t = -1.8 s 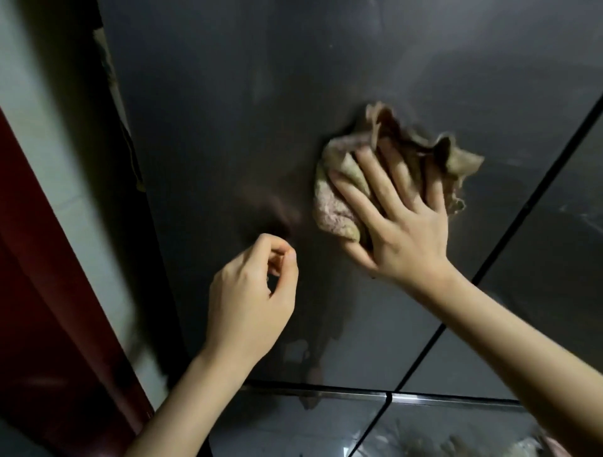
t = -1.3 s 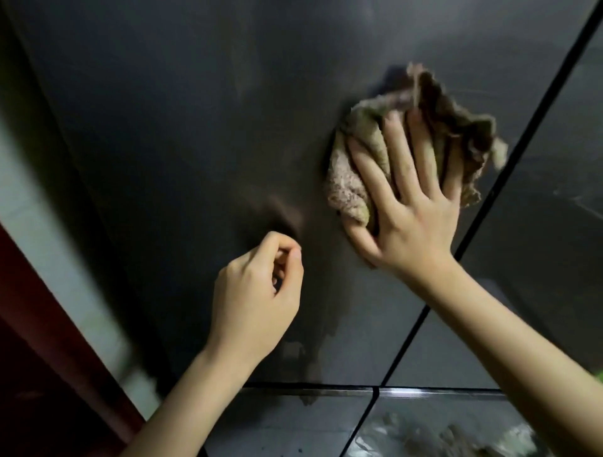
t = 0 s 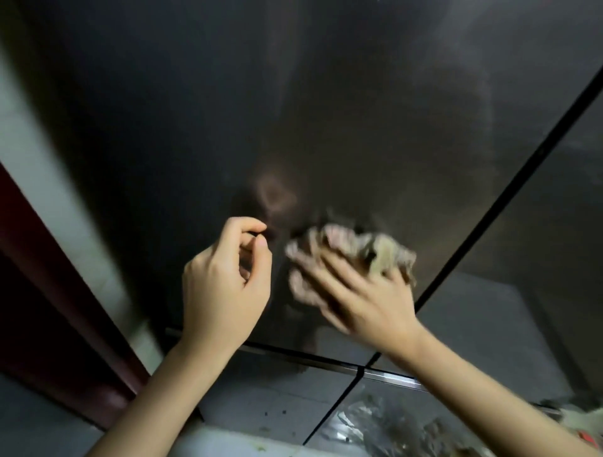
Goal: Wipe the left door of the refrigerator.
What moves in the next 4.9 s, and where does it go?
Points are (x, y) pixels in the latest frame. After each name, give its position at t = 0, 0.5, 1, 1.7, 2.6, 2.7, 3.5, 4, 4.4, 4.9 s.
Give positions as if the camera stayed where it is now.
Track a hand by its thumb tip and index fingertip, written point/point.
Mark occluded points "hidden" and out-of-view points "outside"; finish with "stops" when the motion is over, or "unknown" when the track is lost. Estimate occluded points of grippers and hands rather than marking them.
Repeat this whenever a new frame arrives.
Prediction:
pink and beige cleaning rag: (347, 262) (281, 213) (219, 180) (182, 255) (193, 276) (201, 278) (252, 252) (291, 281) (338, 230) (367, 261)
left hand: (260, 234)/(263, 228) (187, 238)/(172, 213) (148, 241)/(105, 207) (89, 229)/(101, 216) (104, 242)/(128, 248) (98, 247)/(134, 242) (174, 252)/(105, 214) (222, 270)/(174, 211) (259, 274)/(230, 208) (285, 274)/(270, 205)
right hand: (318, 291)/(306, 251) (258, 261)/(235, 211) (201, 231)/(178, 183) (177, 285)/(164, 253) (195, 308)/(170, 279) (201, 310)/(180, 277) (221, 281)/(217, 250) (270, 302)/(259, 268) (297, 264)/(296, 225) (326, 284)/(327, 252)

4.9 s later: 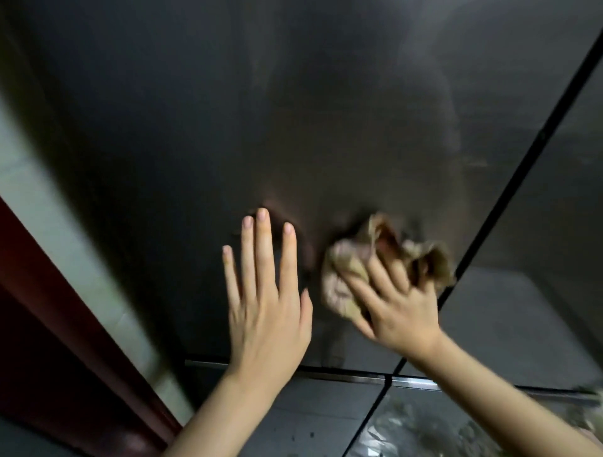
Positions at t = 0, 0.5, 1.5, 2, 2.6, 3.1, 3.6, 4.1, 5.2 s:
pink and beige cleaning rag: (382, 266) (398, 289) (301, 296) (255, 302) (195, 295) (185, 307) (241, 297) (286, 292) (398, 244)
left hand: (303, 289)/(281, 223) (325, 291)/(306, 231) (232, 312)/(193, 258) (182, 304)/(126, 262) (111, 298)/(95, 264) (100, 297)/(100, 274) (156, 314)/(147, 282) (209, 324)/(211, 314) (314, 308)/(319, 310)
right hand: (344, 295)/(341, 262) (359, 313)/(359, 284) (281, 324)/(268, 293) (244, 330)/(224, 298) (194, 329)/(175, 298) (188, 338)/(166, 307) (245, 335)/(217, 294) (285, 322)/(260, 287) (371, 284)/(365, 243)

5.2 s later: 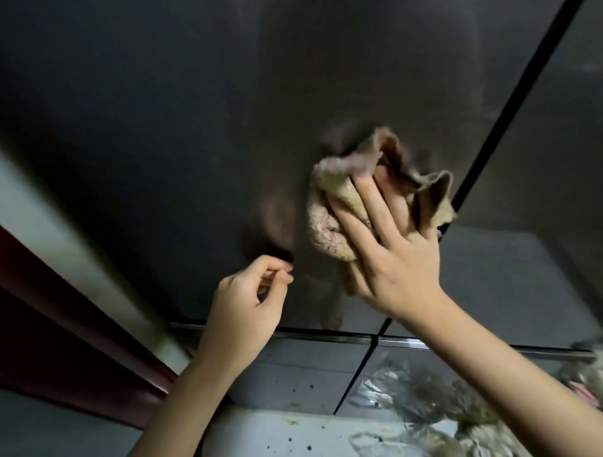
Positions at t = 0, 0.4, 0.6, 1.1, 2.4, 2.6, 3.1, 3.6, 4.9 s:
pink and beige cleaning rag: (375, 196) (369, 257) (374, 247) (335, 243) (242, 267) (236, 256) (209, 260) (171, 258) (251, 302)
left hand: (285, 270)/(292, 272) (295, 276)/(302, 278) (293, 280)/(302, 281) (269, 277)/(276, 286) (166, 278)/(179, 277) (144, 278)/(146, 277) (137, 288)/(123, 262) (115, 295)/(133, 272) (146, 310)/(143, 278)
right hand: (345, 243)/(337, 196) (354, 290)/(335, 253) (346, 285)/(337, 254) (317, 281)/(298, 250) (242, 298)/(211, 270) (228, 291)/(204, 265) (204, 298)/(179, 270) (175, 298)/(154, 276) (241, 323)/(229, 303)

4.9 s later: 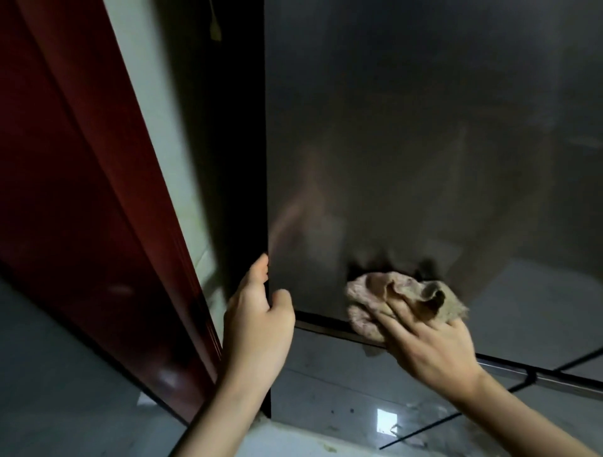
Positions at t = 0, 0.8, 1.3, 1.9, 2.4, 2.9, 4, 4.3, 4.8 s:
pink and beige cleaning rag: (400, 302) (289, 292) (350, 305) (389, 303) (468, 328) (514, 344) (562, 337) outside hidden
left hand: (274, 291)/(268, 251) (240, 306)/(240, 265) (286, 310)/(288, 302) (325, 309)/(331, 306) (372, 318)/(385, 317) (384, 321)/(410, 323) (437, 331)/(471, 327) (543, 277)/(572, 265) unknown
right hand: (384, 326)/(368, 299) (297, 321)/(265, 298) (352, 338)/(322, 306) (378, 336)/(357, 303) (442, 355)/(421, 325) (499, 369)/(474, 341) (551, 368)/(528, 337) outside unknown

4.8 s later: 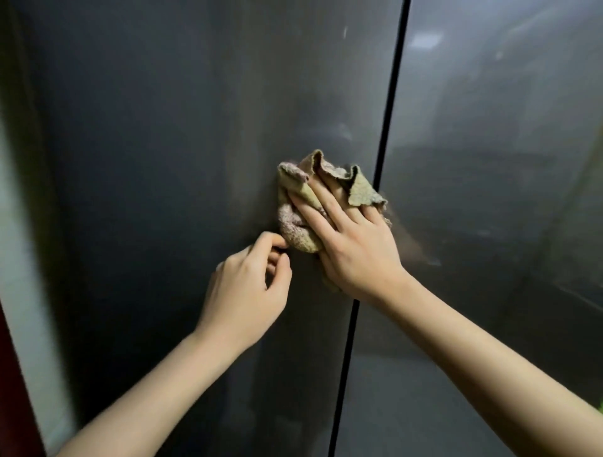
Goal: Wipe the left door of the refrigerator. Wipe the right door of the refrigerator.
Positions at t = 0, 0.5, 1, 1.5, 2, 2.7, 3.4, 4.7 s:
pink and beige cleaning rag: (325, 200) (364, 23) outside outside outside outside outside outside
left hand: (287, 257)/(290, 247) (320, 118)/(316, 96) outside outside outside outside outside outside
right hand: (320, 241)/(300, 195) (348, 68)/(337, 12) outside outside outside outside outside outside

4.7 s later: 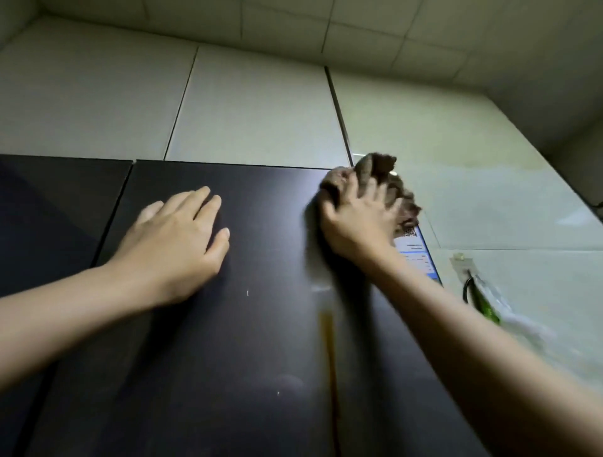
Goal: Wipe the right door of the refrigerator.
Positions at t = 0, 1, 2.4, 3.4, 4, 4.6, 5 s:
pink and beige cleaning rag: (369, 196) (191, 185) (250, 222) (331, 241) (367, 280) (402, 291) (403, 255)
left hand: (229, 221)/(217, 186) (59, 217)/(78, 173) (129, 276)/(140, 226) (251, 270)/(238, 224) (302, 269)/(287, 227) (342, 267)/(317, 219) (332, 261)/(307, 216)
right hand: (326, 195)/(352, 171) (139, 181)/(152, 151) (208, 234)/(217, 189) (296, 249)/(300, 200) (333, 303)/(330, 245) (371, 313)/(361, 251) (373, 265)/(373, 218)

